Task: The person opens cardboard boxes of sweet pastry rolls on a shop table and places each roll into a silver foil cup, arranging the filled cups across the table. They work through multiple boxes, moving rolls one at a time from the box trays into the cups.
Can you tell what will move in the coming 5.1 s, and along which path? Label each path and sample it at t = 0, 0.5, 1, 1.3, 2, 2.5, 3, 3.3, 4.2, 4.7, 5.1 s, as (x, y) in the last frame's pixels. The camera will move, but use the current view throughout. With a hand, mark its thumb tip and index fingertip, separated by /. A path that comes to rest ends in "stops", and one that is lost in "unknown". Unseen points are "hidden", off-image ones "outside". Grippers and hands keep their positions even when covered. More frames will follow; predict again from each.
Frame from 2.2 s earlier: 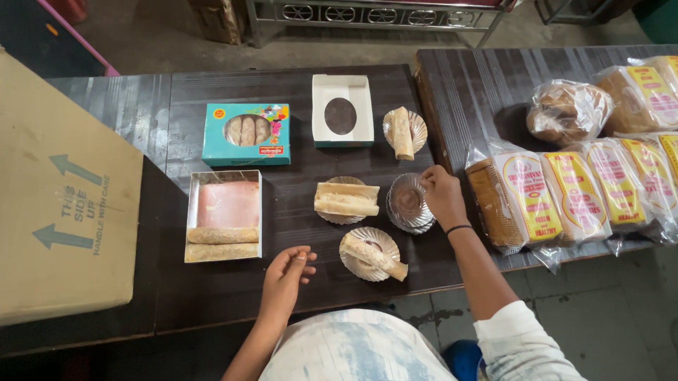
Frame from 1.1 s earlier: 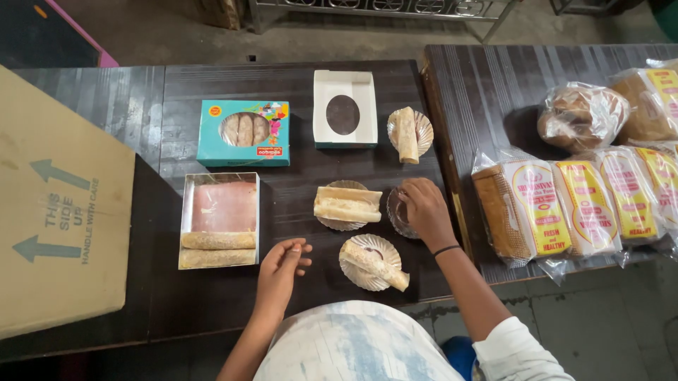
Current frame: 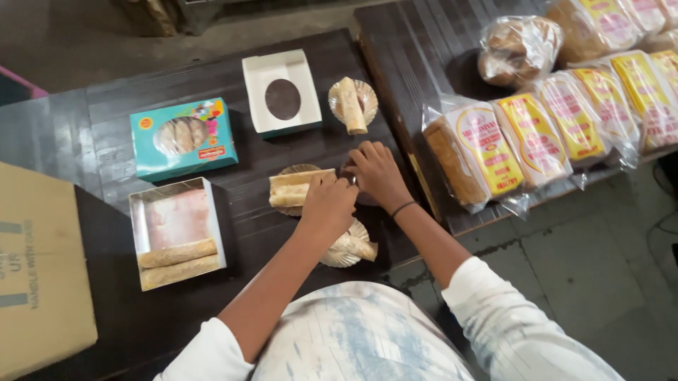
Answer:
silver foil cup: hidden (360, 184) (363, 186) (358, 188) (358, 183) (358, 184) (357, 182) (365, 186) (387, 192) (368, 159) (210, 241)
left hand: (352, 210)/(352, 198) (345, 201)/(344, 203) (341, 206)/(346, 202) (341, 190)/(339, 178) (352, 211)/(357, 213) (351, 211)/(355, 216) (351, 211)/(356, 212) (349, 210)/(355, 213) (348, 192)/(365, 172) (335, 175)/(325, 144) (210, 241)/(216, 230)
right hand: (350, 168)/(352, 157) (355, 170)/(360, 162) (354, 166)/(360, 160) (362, 158)/(368, 153) (365, 181)/(367, 169) (361, 178)/(369, 174) (368, 171)/(371, 168) (365, 183)/(372, 170) (393, 181)/(378, 167) (385, 151)/(385, 129) (232, 232)/(218, 202)

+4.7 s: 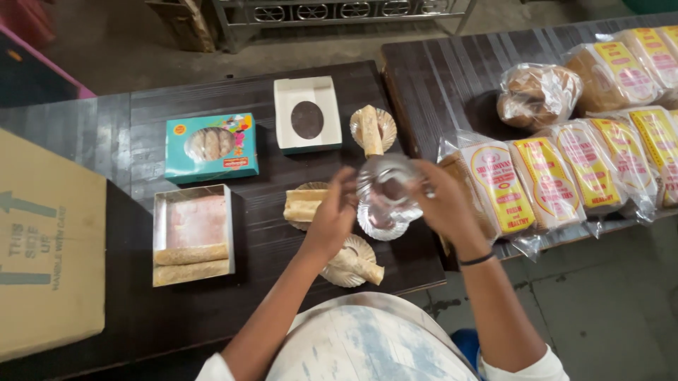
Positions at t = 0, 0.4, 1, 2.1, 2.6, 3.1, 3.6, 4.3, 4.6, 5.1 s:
silver foil cup: (391, 189) (259, 242) (176, 304) (214, 231) (261, 235) (299, 228) (335, 221) (343, 170) (334, 167) (333, 163)
pastry roll: (191, 254) (191, 254) (172, 252) (231, 205) (256, 228) (303, 220) (347, 217) (352, 169) (340, 165) (337, 162)
teal box lid with oval window: (307, 114) (307, 114) (307, 114) (307, 114) (307, 114) (307, 114) (307, 114) (313, 110) (314, 98) (316, 98)
left hand: (357, 201)/(352, 171) (234, 248)/(240, 238) (130, 329)/(142, 318) (165, 244)/(177, 229) (218, 231)/(240, 222) (260, 222)/(282, 217) (303, 210)/(325, 210) (292, 166)/(301, 147) (296, 154)/(299, 130) (298, 152)/(297, 149)
right hand: (407, 184)/(409, 164) (257, 241)/(249, 212) (180, 253)/(171, 244) (210, 210)/(221, 177) (239, 235)/(251, 211) (311, 214)/(320, 194) (364, 219)/(363, 217) (371, 171)/(370, 166) (364, 163)/(363, 159) (381, 161)/(381, 154)

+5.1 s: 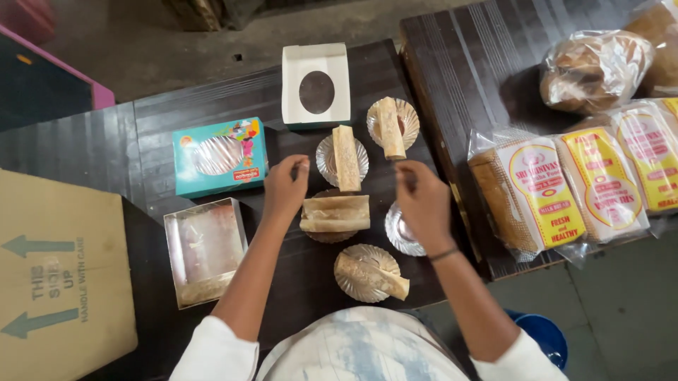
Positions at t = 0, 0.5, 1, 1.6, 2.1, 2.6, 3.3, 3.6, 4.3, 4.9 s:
silver foil cup: (403, 229) (403, 229) (403, 229) (409, 236) (420, 247) (424, 253) (435, 267) (431, 256) (428, 241) (444, 229)
left hand: (306, 162)/(304, 158) (355, 232)/(359, 219) (380, 245)/(384, 233) (383, 255)/(386, 243) (397, 250)/(416, 218) (417, 223)/(423, 214) (421, 249)/(439, 212) (403, 238)/(425, 204) (415, 221)/(427, 195) (432, 237)/(432, 212)
right hand: (398, 174)/(398, 165) (413, 228)/(405, 204) (418, 226)/(412, 211) (415, 230)/(413, 221) (427, 232)/(424, 226) (432, 234)/(432, 233) (438, 250)/(435, 244) (446, 245)/(438, 237) (458, 242)/(448, 230) (459, 233)/(464, 214)

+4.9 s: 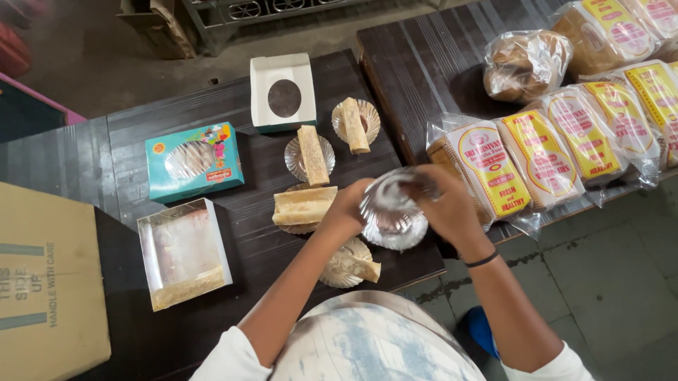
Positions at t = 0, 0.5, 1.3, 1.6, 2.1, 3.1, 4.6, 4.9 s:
silver foil cup: (395, 201) (312, 200) (76, 340) (83, 331) (84, 289) (130, 283) (319, 244) (365, 227)
pastry roll: (189, 289) (189, 289) (189, 289) (187, 280) (166, 276) (100, 265) (316, 242) (358, 222)
left hand: (384, 209)/(383, 186) (274, 178)/(305, 176) (37, 365)/(63, 326) (44, 349)/(77, 312) (31, 314)/(81, 266) (84, 299)/(133, 255) (294, 222)/(313, 215) (328, 203)/(349, 203)
right hand: (403, 198)/(405, 180) (327, 196)/(331, 190) (174, 286)/(158, 272) (188, 284)/(176, 270) (175, 288)/(160, 274) (133, 269)/(130, 251) (345, 233)/(346, 223) (391, 216)/(393, 203)

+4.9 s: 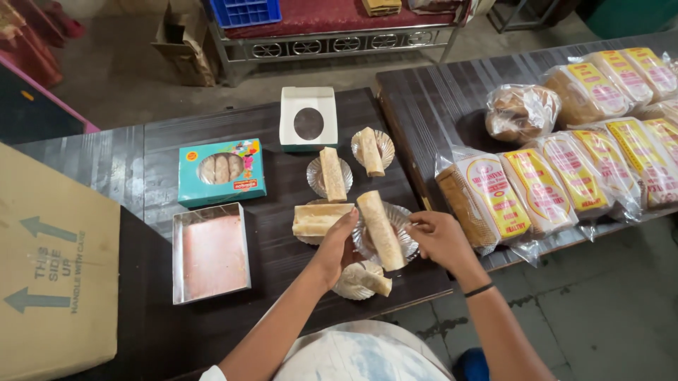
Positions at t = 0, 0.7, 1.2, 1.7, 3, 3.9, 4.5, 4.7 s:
silver foil cup: (386, 235) (421, 192) (410, 188) (396, 198) (385, 202) stops
stack of silver foil cups: (393, 229) (393, 229) (401, 251) (406, 251) (373, 259) stops
pastry roll: (380, 230) (425, 188) (416, 183) (400, 192) (357, 212) stops
foil-lined box tray: (211, 253) (211, 253) (211, 253) (211, 253) (206, 251) (198, 248) (199, 257) (230, 272)
teal box lid with oval window: (308, 119) (308, 119) (308, 119) (308, 119) (308, 119) (302, 111) (204, 192) (189, 249)
left hand: (353, 211)/(370, 215) (374, 210)/(379, 190) (384, 238)/(381, 232) (397, 228)/(389, 225) (182, 287)/(177, 292) (190, 286)/(178, 277) (194, 291)/(184, 286) (199, 300)/(187, 292)
right hand: (408, 230)/(409, 220) (446, 201)/(449, 193) (433, 197)/(433, 195) (418, 207)/(418, 206) (233, 264)/(232, 240) (270, 153)/(263, 138) (196, 203)/(207, 193) (215, 225)/(228, 227)

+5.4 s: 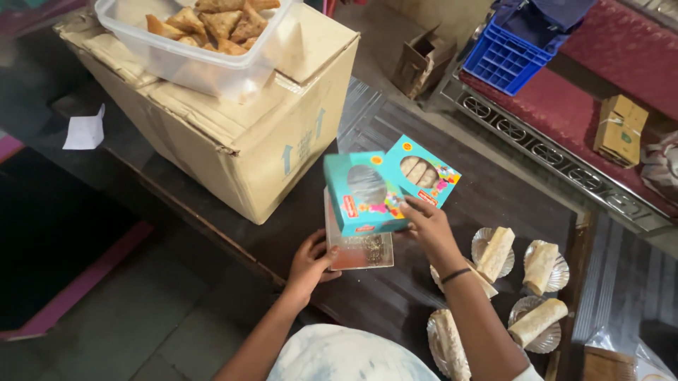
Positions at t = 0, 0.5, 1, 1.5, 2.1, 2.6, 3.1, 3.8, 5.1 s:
foil-lined box tray: (359, 235) (357, 243) (338, 238) (327, 263) (325, 271) (322, 275) (320, 283) (317, 260) (325, 259)
teal box lid with oval window: (367, 192) (361, 221) (361, 228) (355, 246) (360, 259) (359, 264) (361, 268) (346, 253) (327, 260)
left hand: (335, 250)/(325, 233) (328, 245)/(327, 233) (310, 243)/(314, 226) (299, 239)/(309, 232) (309, 246)/(315, 234) (313, 250)/(316, 239) (316, 249)/(320, 238) (287, 232)/(308, 214) (303, 234)/(301, 213)
right hand: (407, 207)/(405, 199) (392, 236)/(392, 228) (373, 261)/(379, 254) (359, 281)/(351, 241) (350, 308)/(305, 255) (348, 312)/(317, 258) (341, 312)/(322, 252) (327, 237)/(330, 202) (337, 222)/(351, 189)

